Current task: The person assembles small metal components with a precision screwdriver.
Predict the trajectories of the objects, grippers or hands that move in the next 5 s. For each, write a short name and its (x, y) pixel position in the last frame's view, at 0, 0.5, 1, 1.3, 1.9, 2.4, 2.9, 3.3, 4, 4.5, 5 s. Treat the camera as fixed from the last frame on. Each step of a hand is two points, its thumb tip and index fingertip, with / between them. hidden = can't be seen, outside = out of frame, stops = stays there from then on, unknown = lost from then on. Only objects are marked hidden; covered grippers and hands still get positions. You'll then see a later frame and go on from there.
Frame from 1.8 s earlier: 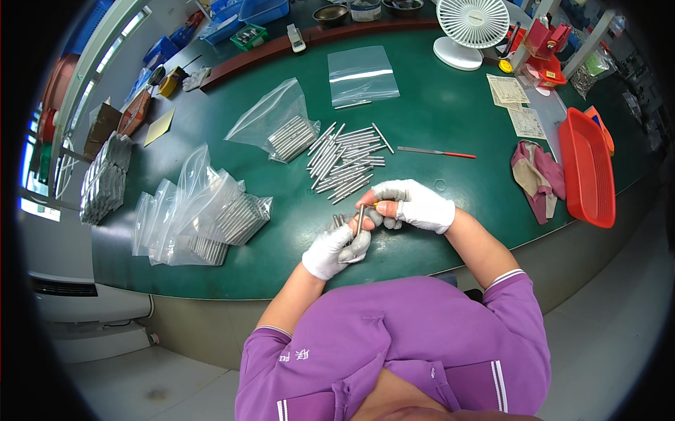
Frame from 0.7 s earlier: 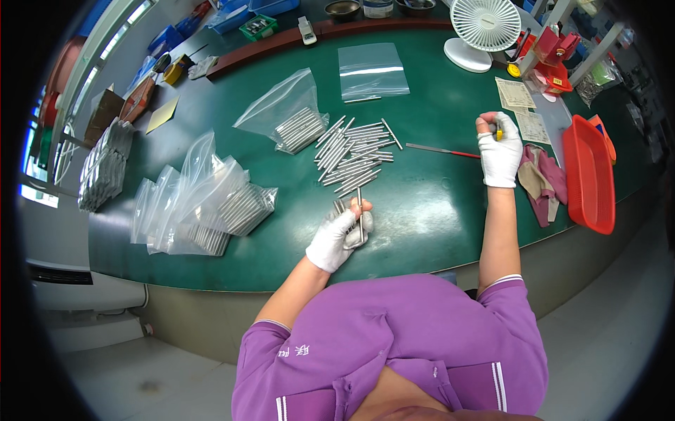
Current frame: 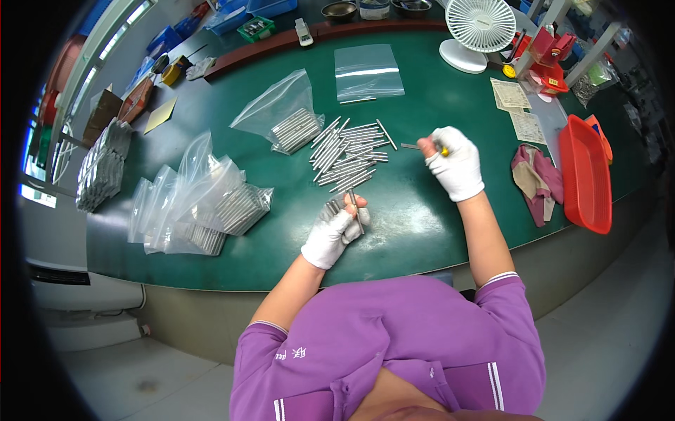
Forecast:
yellow utility knife: (444, 152) (481, 133) (474, 127) (456, 136) (393, 182) (403, 179) (390, 177) (373, 181) (372, 185) stops
bunch of metal rods: (333, 208) (328, 204) (327, 196) (319, 195) (289, 168) (315, 181) (328, 187) stops
metal rod: (356, 213) (342, 202) (347, 197) (340, 192) hidden hidden hidden hidden hidden hidden hidden
metal rod: hidden hidden hidden hidden hidden (367, 176) (349, 195) (350, 200) stops
left hand: (353, 204)/(363, 204) (332, 194)/(346, 190) (337, 191)/(351, 182) (329, 187)/(343, 176) (291, 153)/(303, 153) (337, 181)/(341, 170) (349, 183)/(356, 180) (356, 190)/(353, 188) (357, 196)/(352, 192) stops
right hand: (422, 145)/(431, 144) (477, 137)/(470, 127) (466, 125)/(468, 108) (444, 129)/(443, 118) (373, 188)/(371, 181) (386, 184)/(390, 177) (382, 186)/(380, 170) (378, 185)/(367, 177) (374, 190)/(361, 181) stops

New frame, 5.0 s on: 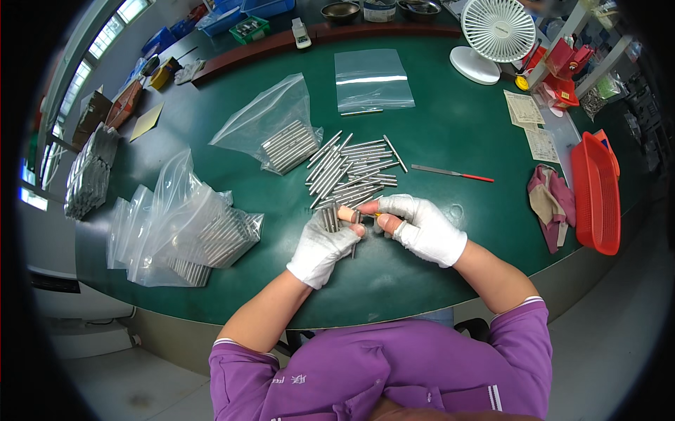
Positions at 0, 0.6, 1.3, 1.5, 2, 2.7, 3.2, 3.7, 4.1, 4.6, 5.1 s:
yellow utility knife: (378, 216) (379, 214) (380, 214) (380, 214) (381, 215) (382, 213) (382, 214) (382, 217) (418, 166) (494, 139) (403, 219)
bunch of metal rods: (331, 219) (335, 222) (336, 220) (336, 220) (335, 220) (337, 222) (339, 222) (341, 225) (340, 222) (319, 207) (312, 204)
metal rod: (356, 234) (360, 236) (358, 235) (359, 234) (358, 235) (359, 238) (359, 235) (361, 242) (360, 241) (348, 218) (344, 210)
left hand: (363, 229)/(354, 221) (362, 223)/(368, 223) (363, 221)/(364, 217) (362, 221)/(363, 217) (360, 219)/(363, 218) (359, 219)/(373, 223) (358, 214)/(372, 223) (361, 224)/(377, 230) (367, 231)/(370, 225) (337, 202)/(349, 199) (327, 193)/(341, 191)
right hand: (382, 221)/(365, 210) (382, 220)/(365, 209) (383, 220)/(367, 206) (383, 221)/(367, 206) (383, 221)/(367, 208) (384, 219)/(366, 207) (385, 220)/(367, 207) (384, 223)/(363, 214) (420, 172)/(410, 154) (469, 124)/(480, 130) (383, 222)/(386, 210)

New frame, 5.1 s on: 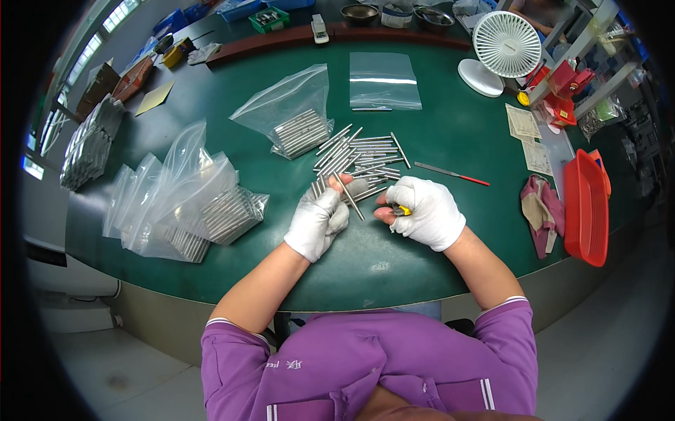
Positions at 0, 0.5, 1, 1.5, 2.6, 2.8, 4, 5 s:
yellow utility knife: (404, 210) (393, 218) (405, 192) (400, 195) (399, 212) (399, 213) (391, 212) (386, 210)
bunch of metal rods: (320, 188) (316, 189) (306, 193) (297, 181) (319, 192) stops
metal rod: (349, 197) (348, 195) (322, 185) hidden hidden hidden hidden hidden
metal rod: hidden hidden hidden (368, 194) (352, 192) stops
left hand: (336, 179)/(347, 179) (334, 178)/(340, 180) (305, 170)/(316, 170) (311, 174)/(309, 172) (340, 189)/(341, 183) (343, 191)/(343, 184) stops
right hand: (385, 212)/(389, 201) (378, 221)/(374, 212) (403, 195)/(392, 185) (395, 201)/(394, 193) (379, 215)/(383, 206) (379, 216)/(383, 207) (383, 219)/(372, 205) (379, 217)/(367, 208)

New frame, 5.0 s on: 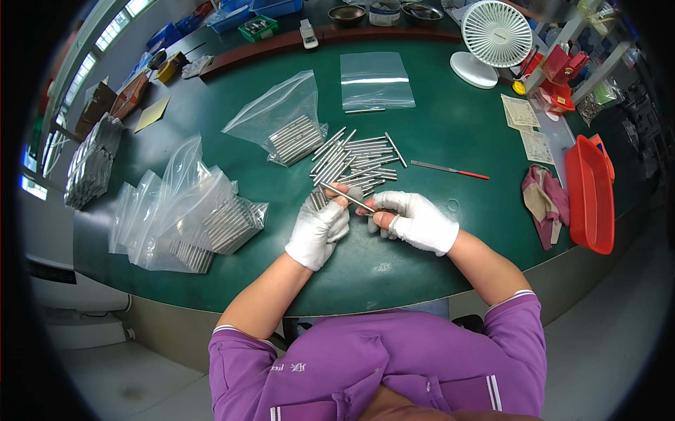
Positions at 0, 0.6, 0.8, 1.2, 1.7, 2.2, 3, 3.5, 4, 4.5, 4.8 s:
yellow utility knife: (384, 212) (411, 228) (426, 203) (473, 140) (390, 217) (393, 216) (412, 186) (393, 200) (400, 192) (398, 198) (386, 201)
bunch of metal rods: (319, 200) (314, 203) (314, 199) (314, 198) (319, 200) (317, 200) (317, 207) (310, 208) (299, 193) (322, 202) (321, 201)
metal rod: (347, 197) (340, 195) (343, 195) (343, 195) (349, 200) (343, 200) (319, 201) hidden hidden hidden hidden
metal rod: hidden hidden hidden hidden hidden hidden hidden (358, 205) (358, 194) (346, 200) (343, 198)
left hand: (343, 198)/(343, 190) (343, 198)/(339, 188) (342, 196)/(338, 188) (340, 194)/(336, 187) (345, 199)/(342, 195) (344, 198)/(340, 198) (313, 184)/(326, 183) (302, 177)/(308, 177) (322, 183)/(321, 181) (351, 202)/(348, 197) (349, 199)/(347, 199)
right hand: (377, 219)/(364, 210) (390, 203)/(372, 204) (406, 177)/(392, 172) (459, 137)/(464, 132) (371, 222)/(375, 209) (373, 222)/(373, 212) (400, 189)/(400, 182) (383, 204)/(383, 195) (391, 196)/(392, 185) (386, 206)/(384, 188) (390, 210)/(377, 196)

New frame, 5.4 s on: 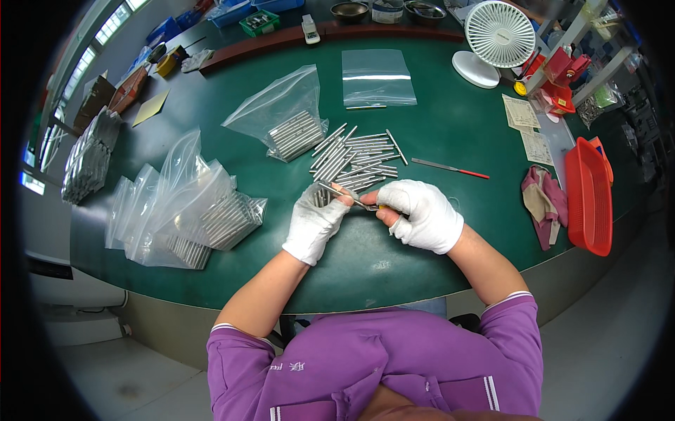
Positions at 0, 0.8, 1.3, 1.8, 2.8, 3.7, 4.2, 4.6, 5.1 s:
yellow utility knife: (378, 208) (375, 208) (373, 209) (438, 140) (398, 213) (392, 220) (393, 221) (407, 199) (400, 188)
bunch of metal rods: (323, 197) (322, 197) (319, 195) (318, 195) (324, 198) (321, 196) (322, 196) (309, 205) (299, 192)
metal rod: (344, 196) (341, 195) (335, 193) (341, 193) (351, 196) (345, 198) (344, 200) (316, 203) hidden
left hand: (350, 199)/(345, 196) (348, 194)/(342, 194) (344, 190)/(336, 191) (345, 193)/(340, 186) (350, 200)/(349, 187) (349, 195)/(341, 194) (345, 193)/(339, 193) (300, 182)/(311, 178) (312, 176)/(314, 174)
right hand: (385, 212)/(373, 199) (382, 212)/(370, 202) (383, 215)/(368, 205) (435, 145)/(438, 127) (377, 215)/(383, 206) (372, 224)/(373, 214) (374, 225)/(375, 216) (389, 204)/(373, 189) (391, 184)/(391, 175)

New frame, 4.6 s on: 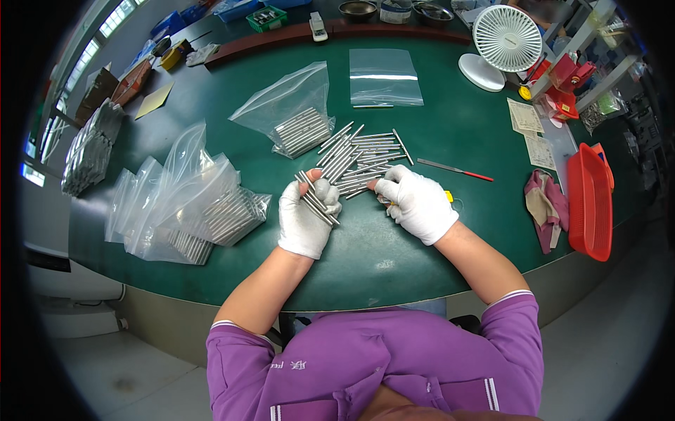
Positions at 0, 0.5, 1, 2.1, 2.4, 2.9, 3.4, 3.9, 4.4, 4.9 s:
yellow utility knife: (411, 198) (405, 188) (413, 194) (392, 192) (390, 194) (391, 195) (391, 194) (394, 189) (390, 194) (386, 197)
bunch of metal rods: (314, 202) (305, 188) (329, 205) (339, 200) stops
metal rod: hidden (372, 180) (368, 196) (365, 209) (365, 213) (364, 215) (365, 215) (363, 210) stops
left hand: (306, 178)/(316, 174) (318, 172)/(320, 170) (344, 186)/(363, 196) (370, 213)/(360, 204) (370, 217)/(360, 207) (367, 214)/(363, 209) (362, 209)/(375, 210) (364, 206)/(372, 196) (372, 218)/(365, 200) (372, 218)/(364, 200)
right hand: (393, 203)/(378, 187) (396, 183)/(396, 174) (397, 186)/(398, 178) (391, 199)/(377, 185) (389, 200)/(375, 185) (389, 201)/(374, 188) (388, 200)/(375, 189) (395, 194)/(379, 181) (390, 200)/(376, 189) (387, 200)/(374, 192)

